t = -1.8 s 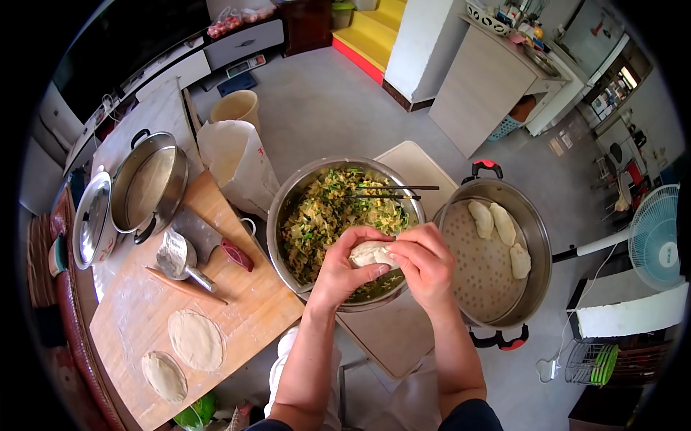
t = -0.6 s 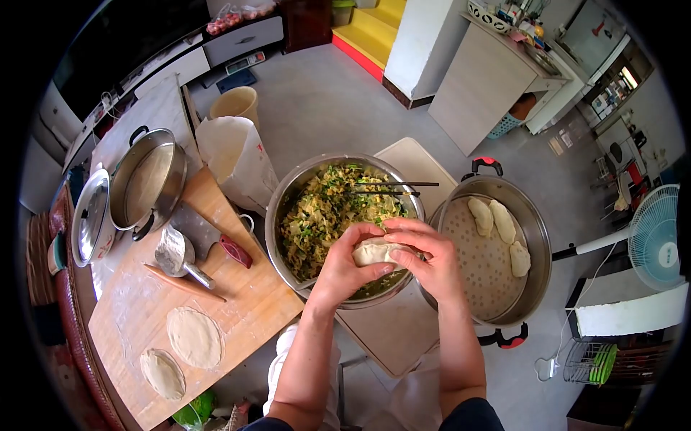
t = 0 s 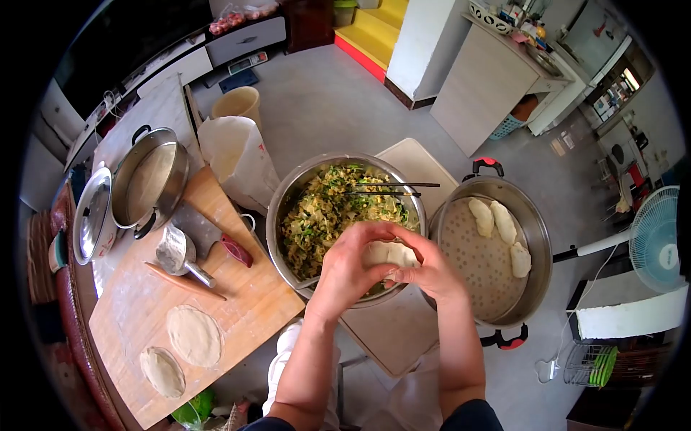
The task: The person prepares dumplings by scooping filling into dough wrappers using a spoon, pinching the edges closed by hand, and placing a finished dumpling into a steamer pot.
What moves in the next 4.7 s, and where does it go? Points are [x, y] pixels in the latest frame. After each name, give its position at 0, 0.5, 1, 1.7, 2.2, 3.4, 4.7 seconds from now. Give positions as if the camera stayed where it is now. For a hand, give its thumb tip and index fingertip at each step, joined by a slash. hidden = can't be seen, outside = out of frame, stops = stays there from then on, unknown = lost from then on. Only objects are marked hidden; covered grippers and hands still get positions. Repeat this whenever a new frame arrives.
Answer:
pleated filled dumpling: [390, 256] [397, 253] [396, 255] [392, 255] [390, 262] [386, 249] [387, 242]
left hand: [399, 271]/[385, 229] [375, 257]/[373, 232] [382, 261]/[376, 240] [380, 259]/[372, 229] [374, 253]/[370, 237] [364, 257]/[373, 217] [388, 253]/[383, 219]
right hand: [393, 275]/[383, 227] [408, 271]/[395, 226] [400, 278]/[396, 229] [395, 278]/[392, 230] [391, 280]/[381, 241] [442, 229]/[388, 220] [417, 234]/[415, 222]

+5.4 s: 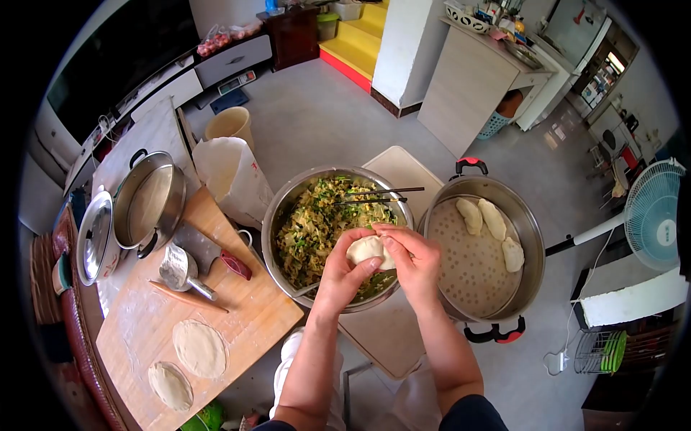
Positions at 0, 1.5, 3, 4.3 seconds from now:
pleated filled dumpling: [370, 252] [368, 242] [410, 245] [490, 250]
left hand: [379, 258]/[370, 233] [361, 247]/[353, 217] [325, 234]/[325, 205] [319, 231]/[317, 211]
right hand: [383, 247]/[385, 221] [367, 255]/[366, 231] [409, 259]/[408, 232] [490, 254]/[494, 239]

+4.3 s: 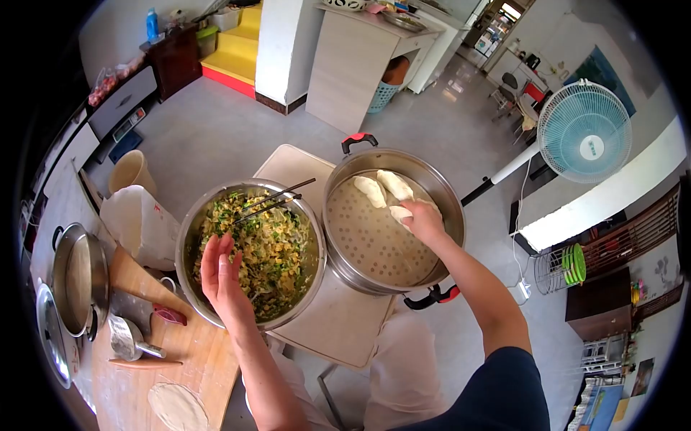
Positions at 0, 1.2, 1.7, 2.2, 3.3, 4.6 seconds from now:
round dough wrapper: [178, 408] [178, 408] [178, 408] [179, 405] [175, 411] [172, 311]
left hand: [220, 257]/[213, 237] [190, 271]/[181, 255] [148, 397]/[141, 392] [160, 410]/[159, 409] [165, 413]/[165, 408] [145, 317]/[150, 291]
right hand: [404, 221]/[403, 205] [408, 216]/[399, 200] [386, 238]/[379, 220] [303, 353]/[288, 340] [186, 405]/[184, 401] [248, 303]/[247, 300]

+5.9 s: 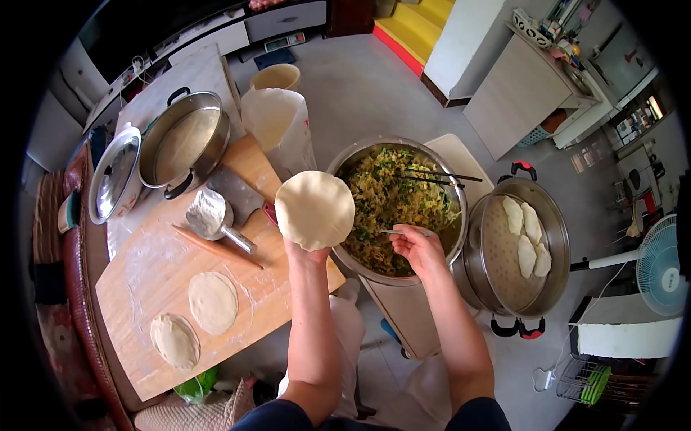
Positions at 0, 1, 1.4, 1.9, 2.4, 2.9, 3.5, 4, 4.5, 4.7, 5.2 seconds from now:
round dough wrapper: [314, 210] [356, 210] [340, 207] [325, 206] [318, 206] [352, 206] [353, 207] [335, 204] [327, 204] [325, 204] [365, 208]
metal spoon: [393, 232] [369, 229] [408, 209] [404, 240] [398, 228] [410, 196] [395, 212] [420, 229] [401, 232] [407, 225] [416, 197]
left hand: [286, 199]/[303, 184] [315, 196]/[346, 179] [298, 195]/[329, 178] [290, 191]/[317, 175] [283, 193]/[306, 178] [311, 190]/[344, 174] [313, 189]/[347, 175] [302, 187]/[331, 173] [300, 185]/[324, 172] [300, 187]/[320, 175] [326, 188]/[358, 175]
right hand: [406, 227]/[397, 227] [388, 254]/[380, 243] [437, 235]/[433, 225] [399, 236]/[391, 237] [416, 227]/[406, 226] [431, 206]/[421, 197] [410, 241]/[406, 224] [418, 228]/[415, 226] [412, 229]/[404, 228] [428, 228]/[416, 223] [446, 204]/[432, 197]

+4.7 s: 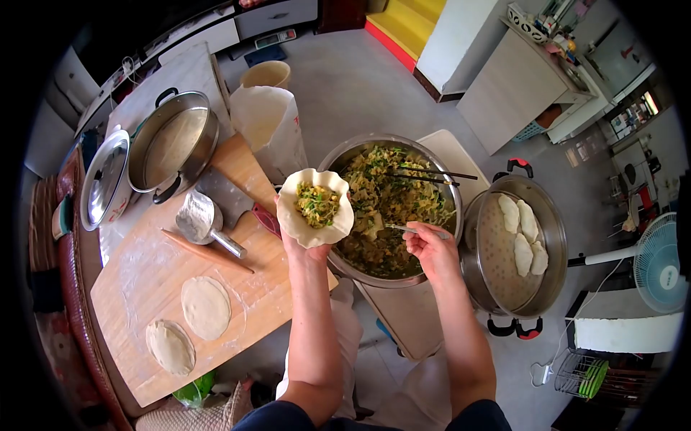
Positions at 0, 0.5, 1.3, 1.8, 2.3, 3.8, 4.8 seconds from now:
round dough wrapper: [314, 207] [357, 210] [351, 208] [352, 209] [346, 207] [359, 198] [361, 195]
metal spoon: [401, 227] [410, 200] [377, 234] [373, 235] [400, 219] hidden hidden
left hand: [288, 189]/[309, 177] [315, 190]/[349, 176] [312, 189]/[348, 174] [311, 190]/[350, 175] [305, 189]/[342, 173] [314, 198]/[355, 176] [323, 203]/[362, 177]
right hand: [422, 229]/[410, 224] [440, 206]/[426, 198] [393, 267]/[387, 255] [389, 262]/[383, 250] [424, 257]/[420, 245] [377, 224]/[381, 221] [378, 222]/[387, 210]

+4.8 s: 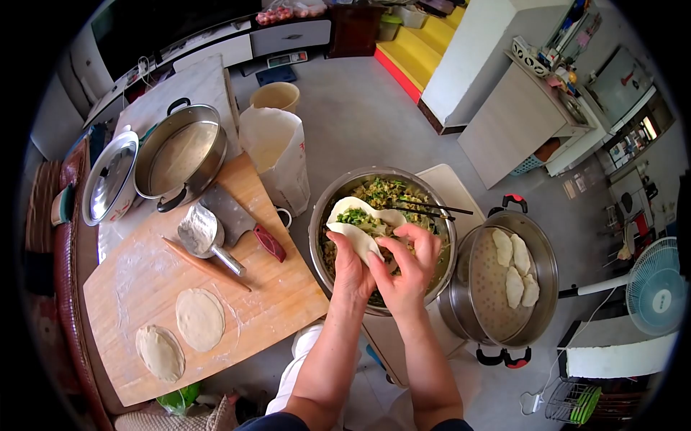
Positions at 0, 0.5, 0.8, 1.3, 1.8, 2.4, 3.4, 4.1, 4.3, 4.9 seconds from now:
left hand: [325, 232]/[362, 209] [365, 236]/[368, 209] [371, 237]/[368, 212] [369, 234]/[366, 212] [369, 231]/[365, 211] [366, 230]/[361, 208] [363, 228]/[356, 201] [371, 231]/[361, 205] stops
right hand: [375, 253]/[384, 242] [386, 237]/[394, 234] [390, 233]/[398, 227] [385, 232]/[390, 222] [384, 226]/[387, 221] [373, 222]/[375, 213] [362, 216]/[364, 211] [356, 217]/[355, 209] [356, 215]/[356, 211] [351, 218]/[348, 205]

